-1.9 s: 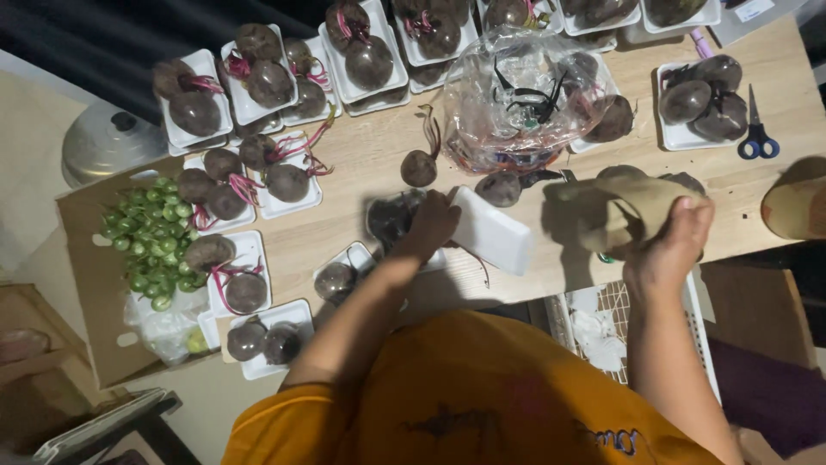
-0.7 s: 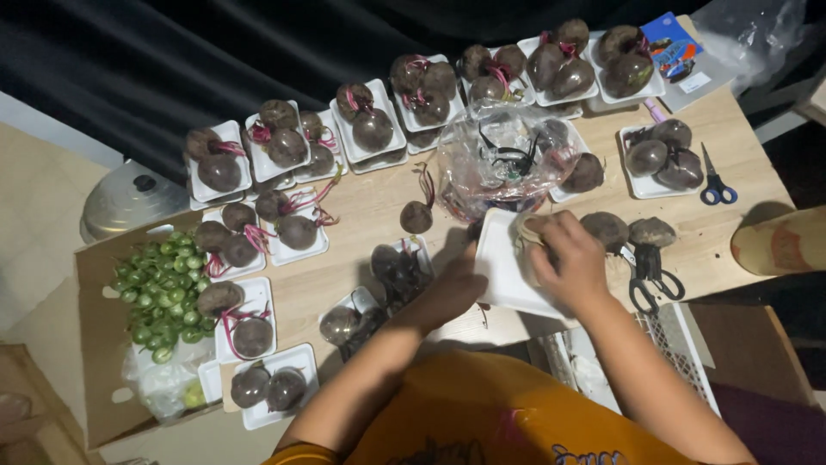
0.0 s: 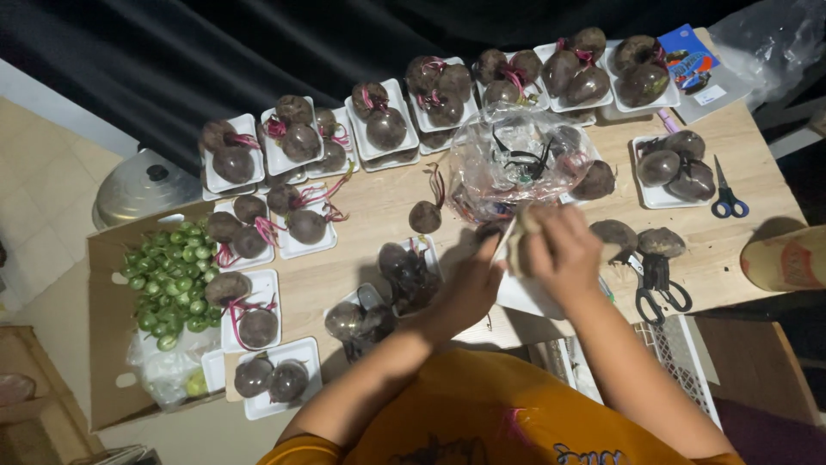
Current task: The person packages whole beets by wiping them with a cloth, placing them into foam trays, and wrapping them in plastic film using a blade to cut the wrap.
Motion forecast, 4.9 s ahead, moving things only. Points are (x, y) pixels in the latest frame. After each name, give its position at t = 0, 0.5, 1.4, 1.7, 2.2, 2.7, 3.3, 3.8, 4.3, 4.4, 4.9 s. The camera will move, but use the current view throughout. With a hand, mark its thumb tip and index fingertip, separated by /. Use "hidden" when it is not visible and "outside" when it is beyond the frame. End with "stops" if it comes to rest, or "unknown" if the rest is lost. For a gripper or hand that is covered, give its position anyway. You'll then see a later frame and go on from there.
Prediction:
white foam tray: (527, 271) (522, 260) (489, 219) (487, 218) (517, 238) (418, 211) (306, 261) (319, 249) (398, 201) (400, 203) (393, 202)
tan wiping cloth: (525, 240) (541, 231) (524, 247) (475, 263) (504, 251) (575, 259) (549, 278) stops
small beet with a long thin stem: (425, 216) (425, 216) (425, 216) (425, 216) (425, 216) (425, 216) (425, 216) (415, 218) (512, 293) (532, 312) (469, 297)
left hand: (503, 264)/(505, 237) (499, 258)/(493, 241) (444, 228)/(445, 212) (448, 218)/(441, 217) (474, 257)/(469, 245) (387, 247)/(386, 241) (289, 301)/(266, 288) (276, 271)/(267, 259) (366, 184)/(374, 170) (368, 183)/(372, 171) (374, 248)/(378, 249)
right hand: (531, 228)/(527, 216) (543, 214)/(544, 201) (514, 256)/(515, 251) (476, 285)/(481, 271) (509, 243)/(510, 238) (567, 264)/(571, 249) (458, 245)/(461, 237) (411, 219)/(439, 210) (508, 303)/(527, 287) (527, 320)/(548, 310) (477, 299)/(476, 284)

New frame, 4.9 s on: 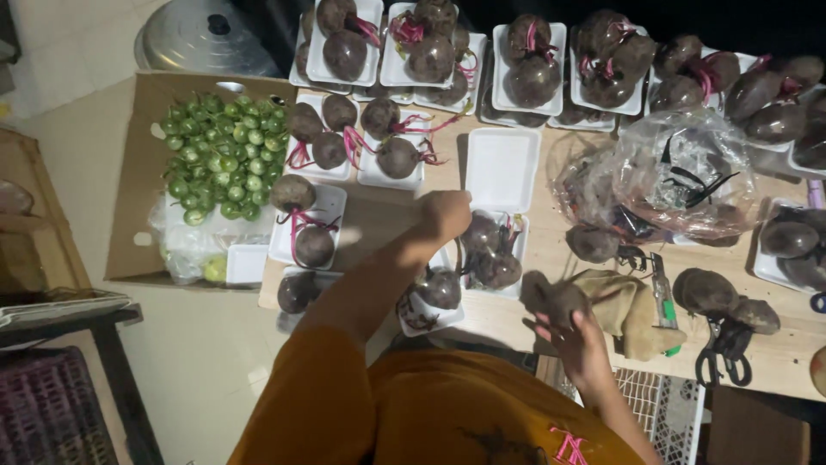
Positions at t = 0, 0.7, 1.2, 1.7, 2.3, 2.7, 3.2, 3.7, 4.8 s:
white foam tray: (502, 169) (480, 169) (483, 165) (476, 174) stops
small beet with a long thin stem: (563, 305) (557, 270) (501, 187) (501, 181) (499, 194) stops
beet with dark wilted stalks: (592, 242) (592, 242) (592, 242) (592, 242) (592, 242) (613, 256) (590, 270) (699, 236) (720, 189)
green utility knife: (663, 300) (663, 300) (663, 300) (663, 300) (663, 300) (683, 307) (663, 316) (788, 312) (806, 239)
plastic-wrapped tray of beets: (492, 252) (497, 289) stops
left hand: (461, 210)/(463, 213) (485, 217)/(482, 199) (467, 202)/(472, 206) (471, 212)/(471, 199) (590, 245)/(558, 219) (654, 278)/(617, 262) (627, 300)/(603, 269) (755, 247)/(737, 240) (814, 226)/(733, 163)
right hand: (574, 312)/(563, 291) (543, 279)/(580, 259) (492, 198)/(516, 182) (495, 191)/(522, 164) (658, 352)/(667, 344) (665, 345)/(670, 334) (657, 344)/(675, 328) (765, 330)/(782, 311) outside/(804, 238)

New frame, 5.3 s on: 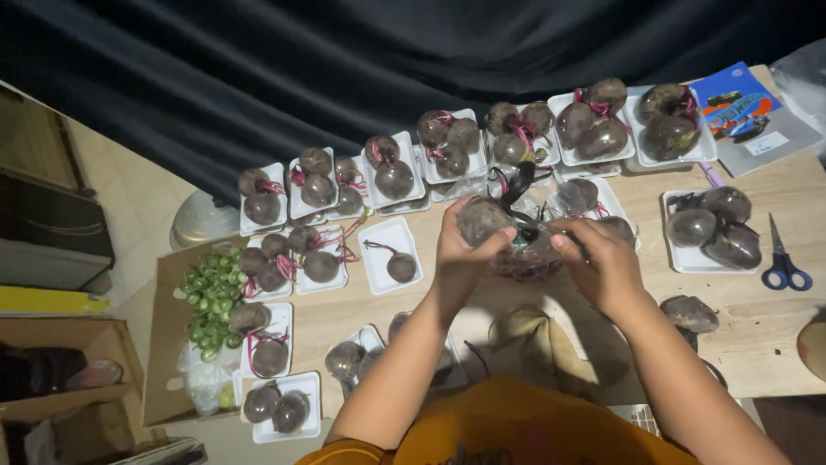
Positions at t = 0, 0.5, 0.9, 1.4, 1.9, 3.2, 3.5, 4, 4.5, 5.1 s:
beet with dark wilted stalks: (483, 221) (482, 227) (483, 229) (484, 227) (476, 223) (485, 241) (488, 243) (491, 242) (488, 240) (483, 233)
green utility knife: (549, 230) (543, 233) (545, 238) (546, 234) (566, 242) (550, 243) stops
left hand: (515, 231)/(473, 199) (513, 236)/(482, 206) (524, 239)/(486, 208) (521, 243)/(472, 212) (511, 232)/(466, 208) (490, 226)/(487, 222) (494, 225)/(490, 225) (500, 218)/(496, 226) (501, 218)/(492, 222) (520, 243)/(480, 212)

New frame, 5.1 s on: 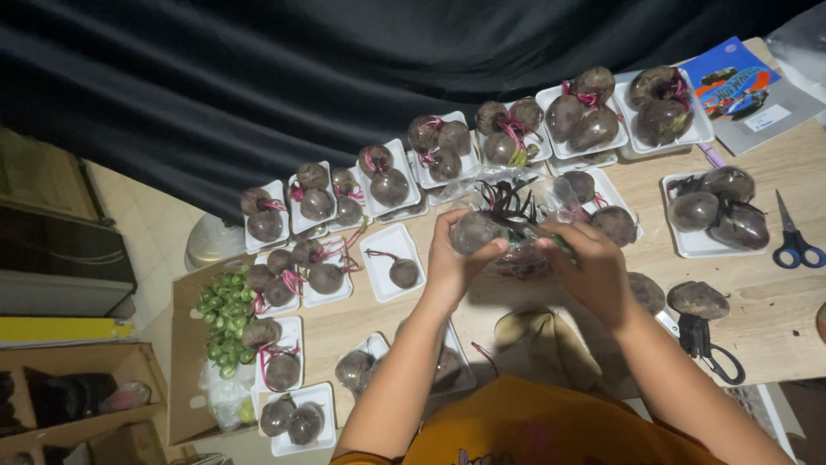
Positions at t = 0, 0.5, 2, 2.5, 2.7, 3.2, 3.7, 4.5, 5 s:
beet with dark wilted stalks: (475, 234) (473, 233) (483, 243) (480, 243) (482, 243) (482, 249) (486, 252) (485, 244) (480, 248)
green utility knife: (542, 235) (545, 240) (555, 236) (540, 246) (540, 244) (543, 246) (544, 246) (545, 243) (567, 223)
left hand: (507, 242)/(469, 213) (514, 243)/(466, 210) (467, 219)/(486, 238) (455, 213)/(488, 243) (466, 219)/(490, 245) (466, 224)/(488, 252) (468, 225)/(491, 256) (477, 219)/(479, 235) (493, 238)/(475, 239)
right hand: (537, 238)/(538, 228) (542, 240)/(539, 232) (551, 237)/(544, 231) (541, 245)/(534, 236) (541, 244)/(537, 234) (536, 244)/(531, 235) (537, 243)/(532, 235) (544, 241)/(542, 231) (556, 227)/(572, 216)

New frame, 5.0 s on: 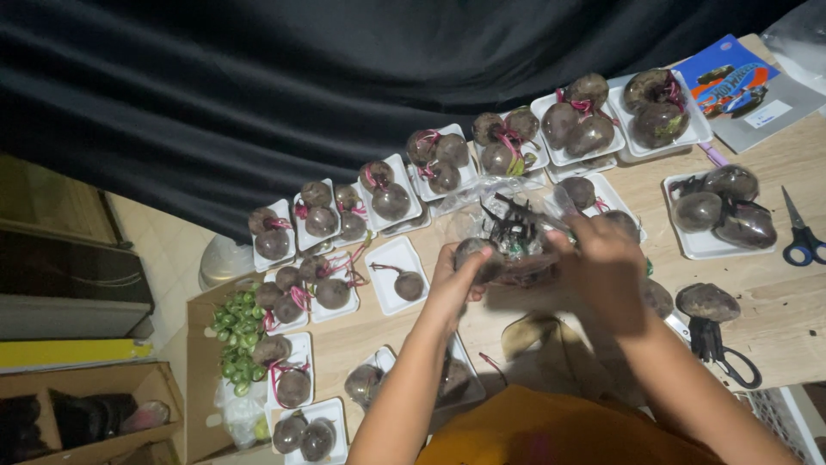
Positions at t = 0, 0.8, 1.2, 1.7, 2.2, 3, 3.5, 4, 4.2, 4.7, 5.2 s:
green utility knife: (563, 230) (539, 257) (540, 256) (540, 255) (539, 248) (535, 254) (536, 252) (550, 243) (560, 237) (536, 255) (544, 250)
left hand: (489, 248)/(473, 249) (499, 270)/(455, 234) (498, 271)/(452, 235) (493, 272)/(452, 233) (504, 261)/(454, 230) (511, 256)/(458, 230) (515, 264)/(466, 227) (491, 253)/(474, 224) (496, 268)/(474, 228) (495, 270)/(459, 227) (488, 258)/(457, 230)
right hand: (552, 234)/(567, 222) (539, 255)/(533, 259) (540, 253)/(537, 257) (536, 253)/(534, 262) (542, 244)/(535, 255) (534, 253)/(534, 278) (534, 247)/(537, 269) (547, 243)/(541, 247) (559, 237)/(552, 252) (545, 255)/(533, 252) (548, 248)/(539, 247)

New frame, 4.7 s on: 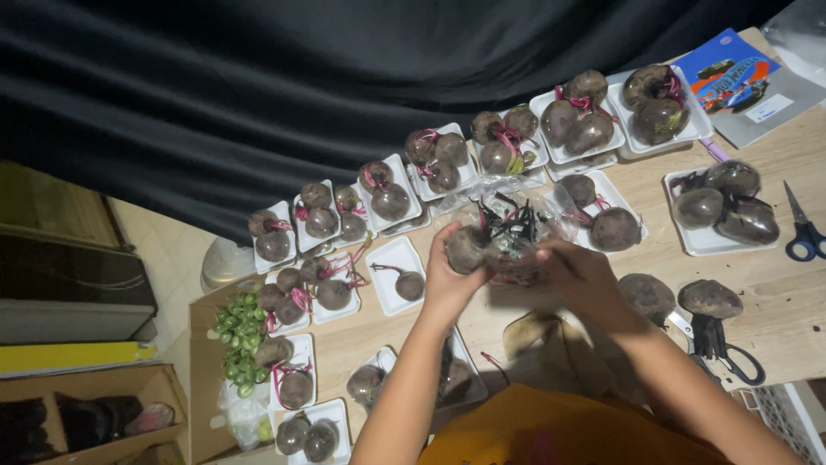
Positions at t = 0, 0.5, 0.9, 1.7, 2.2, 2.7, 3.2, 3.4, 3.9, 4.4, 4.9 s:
green utility knife: (536, 253) (543, 248) (536, 246) (538, 233) (533, 238) (528, 243) (526, 240) (519, 242) (523, 253) (562, 220) (535, 252)
left hand: (495, 269)/(458, 226) (488, 257)/(457, 230) (490, 270)/(454, 225) (491, 275)/(470, 227) (484, 264)/(448, 225) (490, 263)/(445, 226) (490, 262)/(444, 225) (486, 261)/(443, 226) (490, 268)/(454, 227) (474, 260)/(450, 223) (462, 266)/(467, 233)
right hand: (544, 253)/(533, 251) (547, 246)/(539, 246) (548, 250)/(539, 238) (540, 234)/(541, 240) (540, 242)/(537, 247) (539, 246)/(536, 262) (547, 239)/(545, 269) (540, 248)/(539, 284) (539, 253)/(538, 274) (568, 231)/(564, 232) (543, 252)/(533, 266)

